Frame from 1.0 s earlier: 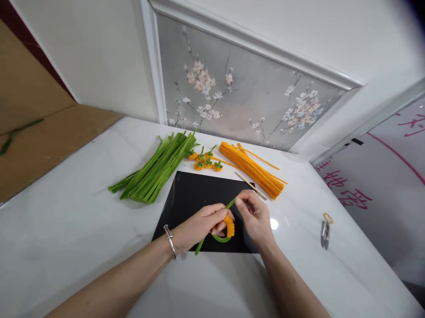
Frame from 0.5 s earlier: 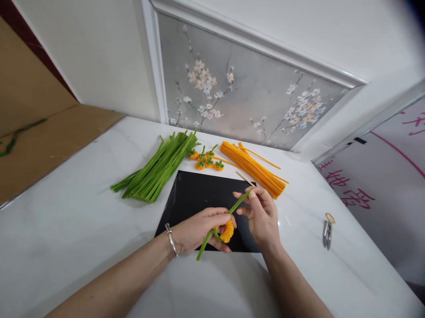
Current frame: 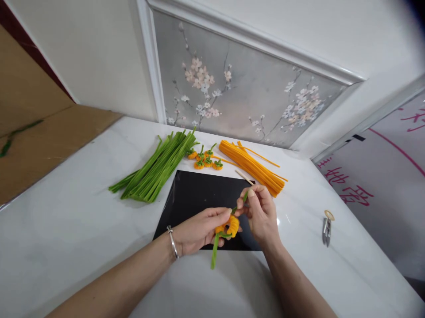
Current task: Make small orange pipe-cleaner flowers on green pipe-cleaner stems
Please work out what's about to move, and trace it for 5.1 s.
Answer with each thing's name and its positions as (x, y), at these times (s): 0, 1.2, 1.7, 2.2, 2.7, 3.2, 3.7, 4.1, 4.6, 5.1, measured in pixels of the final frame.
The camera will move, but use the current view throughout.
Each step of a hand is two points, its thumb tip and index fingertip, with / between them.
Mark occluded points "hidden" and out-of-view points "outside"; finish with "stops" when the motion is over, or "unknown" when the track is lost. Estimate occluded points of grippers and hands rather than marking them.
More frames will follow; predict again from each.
orange pipe-cleaner flower with green stem: (230, 227) (226, 236) (224, 222) (217, 221) (218, 218) (220, 215) (222, 213) (222, 210) (222, 208) (221, 204)
left hand: (235, 211)/(239, 221) (239, 226)/(238, 235) (231, 216)/(238, 219) (229, 208)/(232, 215) (223, 202)/(228, 198) (228, 204)/(228, 216) (230, 211)/(229, 221) (225, 202)/(229, 204) (226, 214)/(230, 198) (226, 215)/(226, 193)
right hand: (250, 190)/(250, 194) (266, 186)/(266, 191) (275, 184)/(275, 186) (236, 208)/(225, 205) (235, 213)/(225, 204) (234, 207)/(229, 210) (239, 210)/(233, 214) (242, 208)/(236, 212) (237, 212)/(231, 212) (236, 211)/(233, 210)

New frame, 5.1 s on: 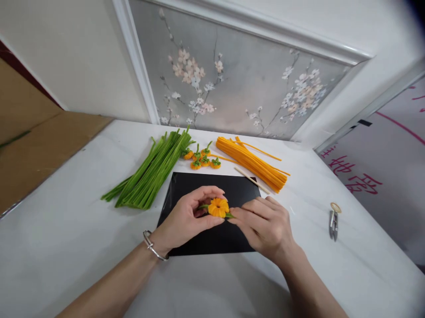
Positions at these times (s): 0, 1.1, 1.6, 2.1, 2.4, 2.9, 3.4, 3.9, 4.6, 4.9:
orange pipe-cleaner flower with green stem: (218, 208) (227, 205) (227, 206) (229, 208) (225, 217) (216, 207) (216, 207) (221, 215) (215, 206) (214, 208)
left hand: (224, 219)/(223, 195) (216, 203)/(214, 216) (215, 205)/(209, 218) (232, 222)/(229, 226) (221, 203)/(223, 207) (219, 200)/(222, 197) (221, 200)/(222, 200) (225, 210)/(232, 201) (219, 210)/(224, 196) (221, 209)/(228, 204)
right hand: (234, 215)/(231, 214) (241, 202)/(239, 210) (242, 199)/(242, 208) (237, 199)/(234, 200) (232, 206)/(227, 212) (219, 218)/(209, 219) (219, 219)/(213, 218) (228, 208)/(222, 211) (229, 208)/(222, 208) (233, 209)/(226, 211)

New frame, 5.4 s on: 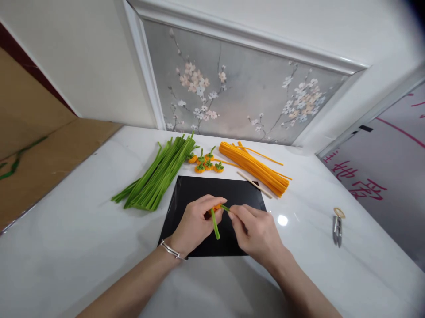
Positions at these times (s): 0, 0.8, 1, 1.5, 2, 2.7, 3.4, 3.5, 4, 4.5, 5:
orange pipe-cleaner flower with green stem: (216, 209) (216, 215) (216, 210) (220, 212) (219, 216) (219, 210) (217, 208) (218, 209) (223, 209) (227, 205) (232, 215)
left hand: (221, 208)/(230, 202) (209, 210)/(225, 194) (220, 216)/(229, 193) (220, 209)/(223, 203) (224, 211)/(218, 211) (221, 208)/(223, 203) (225, 215)/(225, 204) (226, 214)/(226, 206) (218, 196)/(229, 202) (224, 210)/(232, 196) (225, 208)/(235, 206)
right hand: (235, 213)/(229, 217) (214, 224)/(217, 208) (229, 212)/(223, 205) (233, 214)/(221, 208) (229, 221)/(223, 222) (227, 214)/(220, 214) (229, 209)/(222, 208) (229, 209)/(223, 208) (233, 212)/(227, 211) (235, 208)/(229, 207) (243, 213)/(237, 217)

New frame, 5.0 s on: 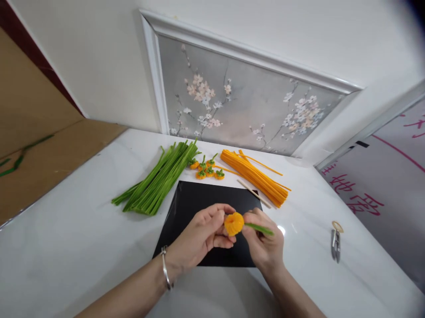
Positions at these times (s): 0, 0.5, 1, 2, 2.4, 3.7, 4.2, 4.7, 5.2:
orange pipe-cleaner flower with green stem: (234, 223) (230, 227) (231, 220) (229, 211) (218, 201) (226, 210) (209, 193) (224, 205) (233, 214)
left hand: (228, 216)/(237, 214) (233, 230)/(235, 225) (228, 220)/(231, 203) (224, 219)/(232, 203) (216, 206)/(216, 193) (220, 216)/(225, 213) (208, 196)/(205, 192) (223, 203)/(221, 198) (230, 220)/(232, 202)
right hand: (244, 222)/(239, 225) (236, 223)/(233, 229) (238, 219)/(234, 225) (232, 213)/(228, 217) (229, 218)/(236, 194) (231, 212)/(229, 216) (217, 238)/(217, 251) (224, 227)/(225, 229) (239, 218)/(234, 214)

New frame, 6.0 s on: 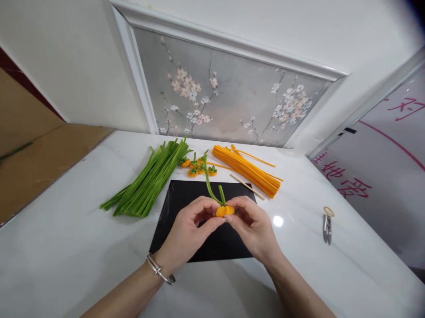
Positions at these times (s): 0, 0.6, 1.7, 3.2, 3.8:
right hand: (227, 215)/(227, 209) (225, 215)/(227, 214) (225, 215)/(217, 211) (227, 213)/(222, 212) (225, 216)/(224, 210)

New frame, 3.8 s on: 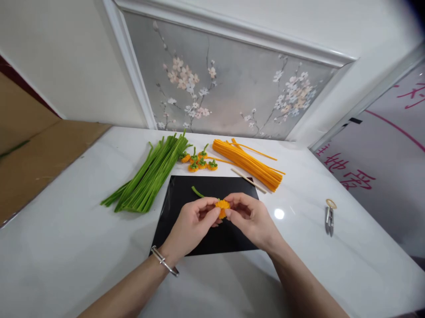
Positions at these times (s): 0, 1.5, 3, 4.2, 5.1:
left hand: (224, 209)/(226, 206) (221, 207)/(221, 203) (224, 208)/(222, 207) (219, 207)/(225, 212) (225, 210)/(227, 197)
right hand: (225, 211)/(224, 204) (228, 208)/(231, 200) (226, 212)/(227, 202) (226, 213)/(229, 203) (230, 198)/(230, 203)

